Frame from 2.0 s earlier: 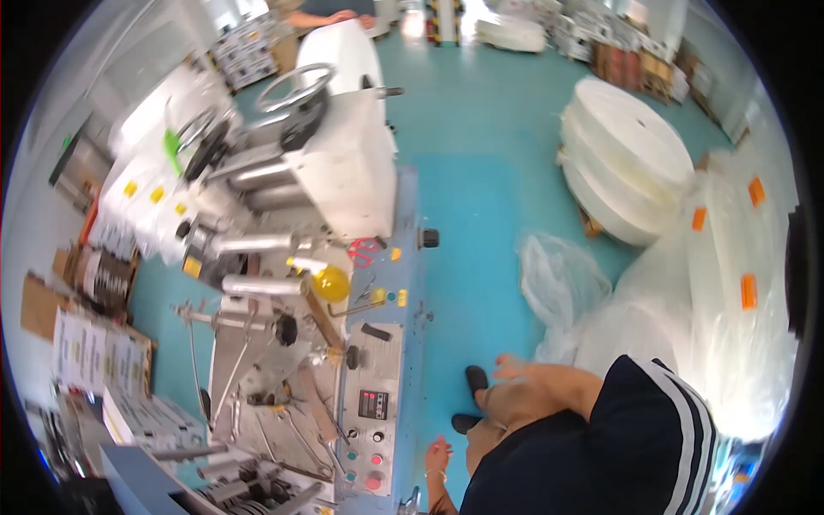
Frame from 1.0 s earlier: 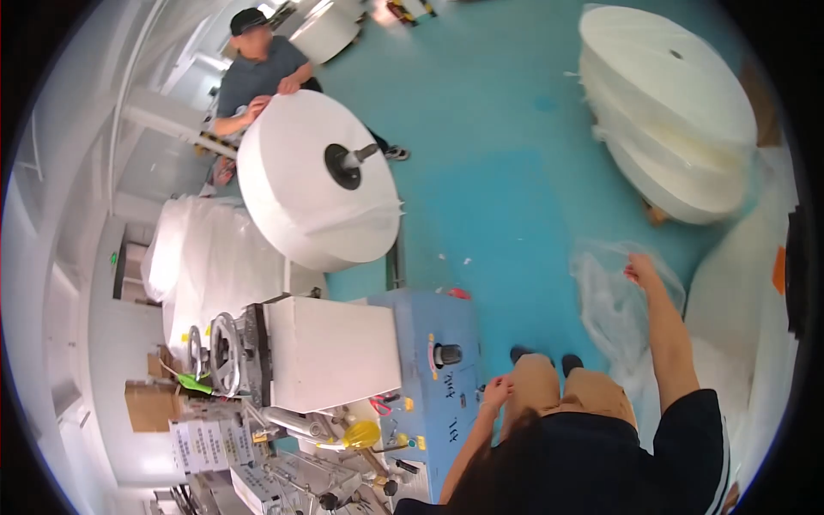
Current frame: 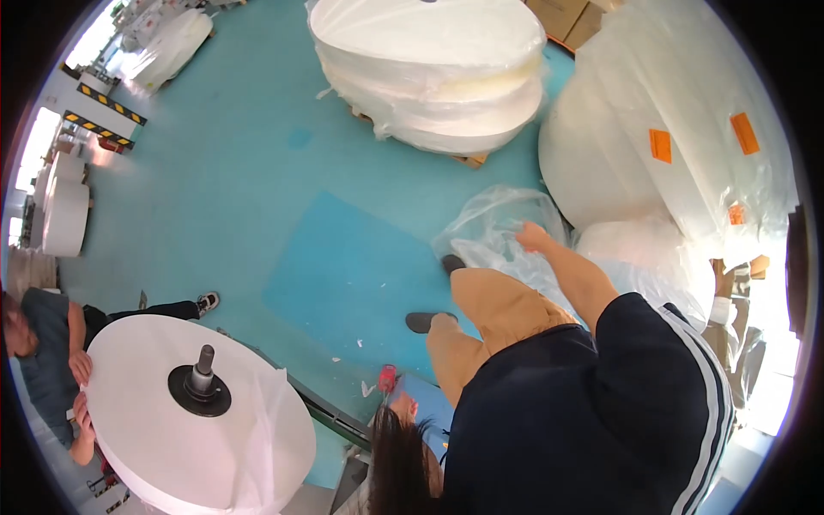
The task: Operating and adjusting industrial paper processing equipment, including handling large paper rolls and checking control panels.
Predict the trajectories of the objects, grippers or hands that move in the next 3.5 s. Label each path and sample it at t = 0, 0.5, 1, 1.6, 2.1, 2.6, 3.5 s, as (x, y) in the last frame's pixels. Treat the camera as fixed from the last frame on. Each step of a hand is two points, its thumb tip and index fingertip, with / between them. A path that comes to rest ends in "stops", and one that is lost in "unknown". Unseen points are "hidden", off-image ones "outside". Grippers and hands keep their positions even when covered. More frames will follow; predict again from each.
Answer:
left hand: (402, 385)/(411, 391) (430, 360)/(436, 363) (420, 319)/(428, 323) (449, 340)/(457, 346) (389, 214)/(415, 192) (369, 371)/(373, 376) (364, 373)/(374, 371)
right hand: (522, 236)/(526, 240) (538, 174)/(538, 177) (576, 206)/(578, 216) (568, 174)/(568, 178) (533, 114)/(526, 124) (489, 159)/(491, 161) (459, 181)/(468, 182)

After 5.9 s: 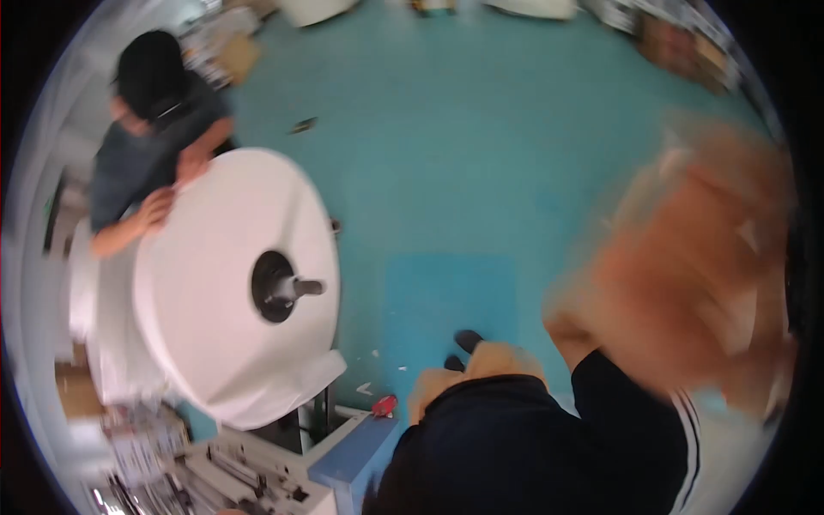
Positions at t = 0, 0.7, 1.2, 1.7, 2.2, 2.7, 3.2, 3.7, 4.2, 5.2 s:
left hand: (154, 390)/(149, 340) (442, 330)/(444, 330) (389, 336)/(390, 338) (436, 352)/(434, 352) (376, 354)/(376, 357) (378, 389)/(379, 387) (359, 398)/(371, 405) (389, 395)/(399, 391) (386, 490)/(373, 465) (366, 495)/(370, 486)

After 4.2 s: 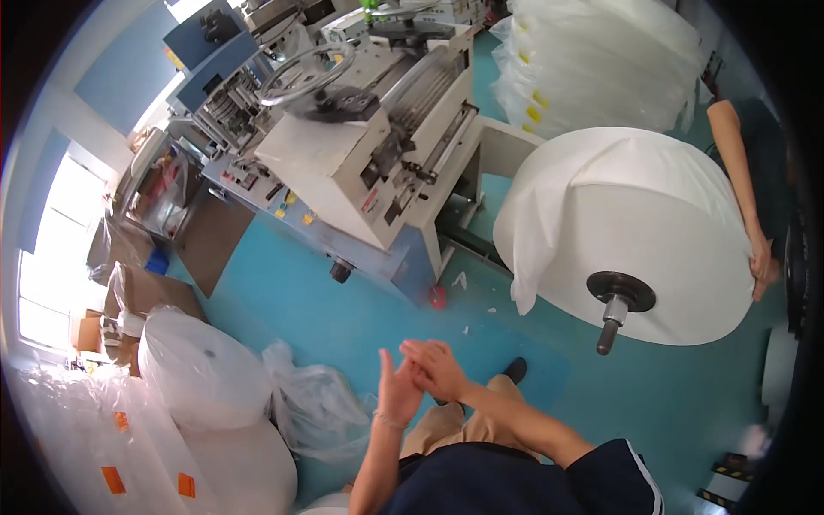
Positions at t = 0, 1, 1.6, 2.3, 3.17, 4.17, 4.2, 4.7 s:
left hand: (391, 354)/(425, 348) (372, 287)/(380, 291) (330, 282)/(337, 289) (296, 223)/(303, 233) (238, 343)/(240, 346) (274, 249)/(274, 254) (274, 252)/(274, 256) (259, 242)/(261, 248)
right hand: (413, 378)/(410, 350) (456, 236)/(484, 224) (412, 327)/(422, 337) (330, 281)/(337, 285) (304, 282)/(311, 296) (271, 263)/(273, 272) (271, 263)/(273, 272) (284, 251)/(284, 257)

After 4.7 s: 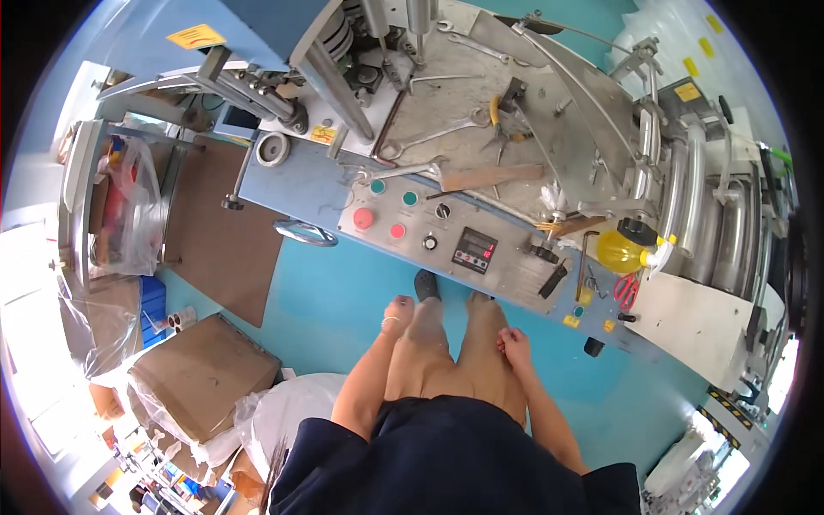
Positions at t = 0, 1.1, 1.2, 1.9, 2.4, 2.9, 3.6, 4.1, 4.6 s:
left hand: (410, 298)/(408, 301) (422, 224)/(415, 193) (421, 226)/(416, 193) (408, 248)/(404, 200) (449, 254)/(432, 232) (444, 241)/(438, 233) stops
right hand: (504, 330)/(501, 335) (442, 204)/(454, 213) (446, 198)/(446, 215) (495, 320)/(494, 325) (554, 298)/(546, 315) (586, 298)/(557, 320) (585, 299)/(557, 322) (589, 299)/(561, 322) (583, 298)/(555, 320)

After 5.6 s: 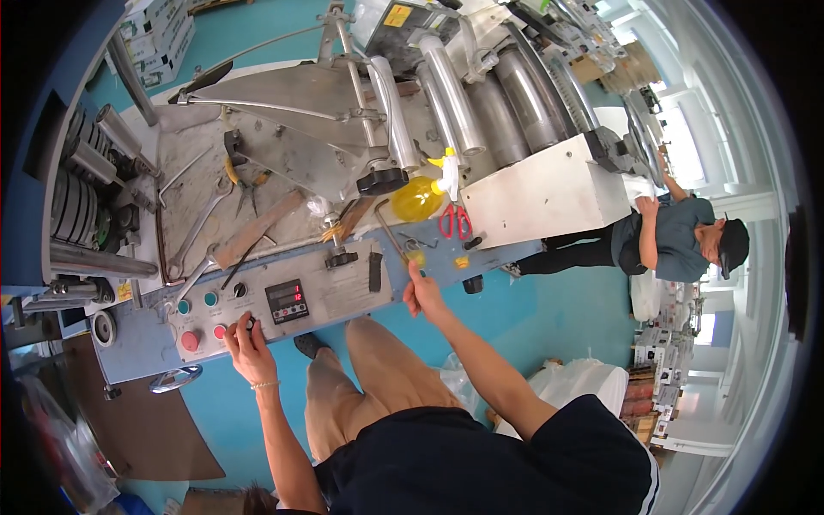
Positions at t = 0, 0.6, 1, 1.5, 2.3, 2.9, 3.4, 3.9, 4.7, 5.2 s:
left hand: (256, 325)/(249, 316) (260, 325)/(243, 315) (253, 333)/(237, 323) (252, 316)/(243, 330) (261, 317)/(238, 319) (258, 316)/(240, 320) (271, 306)/(255, 311) (276, 333)/(248, 328) (307, 452)/(307, 453) (282, 432)/(269, 422)
right hand: (416, 261)/(410, 298) (424, 261)/(421, 295) (412, 263)/(407, 299) (414, 263)/(404, 300) (415, 263)/(403, 298) (417, 263)/(404, 298) (431, 260)/(426, 294) (416, 255)/(412, 286) (227, 356)/(221, 330) (308, 404)/(305, 385)

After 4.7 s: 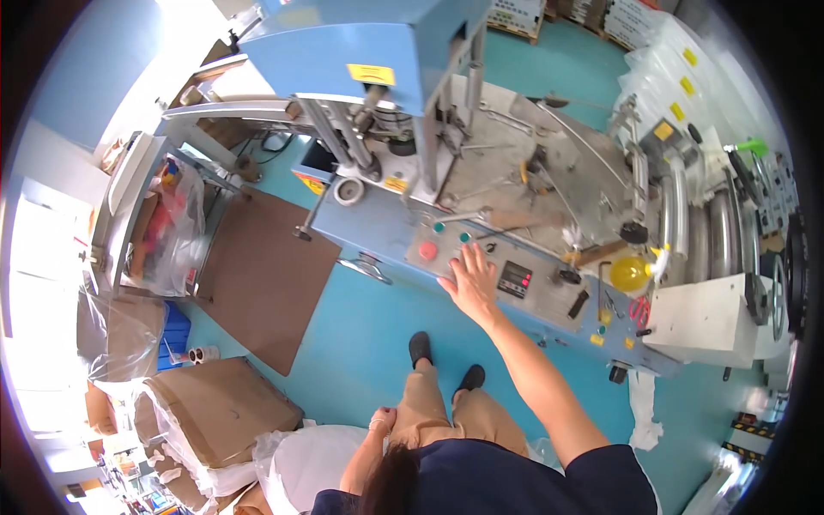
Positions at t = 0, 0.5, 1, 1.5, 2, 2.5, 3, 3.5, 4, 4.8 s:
L-shaped metal hex key: (600, 290) (600, 290) (600, 290) (600, 290) (600, 290) (605, 297) (717, 370) (770, 319) (770, 316) (767, 308)
left hand: (394, 407)/(390, 409) (399, 374)/(392, 362) (378, 355)/(371, 352) (469, 366)/(459, 363) (516, 371)/(510, 358) (530, 361)/(526, 355) (713, 356)/(722, 347) (765, 358)/(771, 357) (776, 314)/(773, 308) (754, 361)/(758, 355)
right hand: (444, 279)/(455, 260) (459, 362)/(469, 348) (497, 418)/(489, 437) (580, 381)/(576, 389) (589, 304)/(595, 299) (585, 298)/(593, 295) (714, 388)/(715, 375) (771, 336)/(769, 331) (772, 331)/(766, 332) (769, 327)/(767, 322)

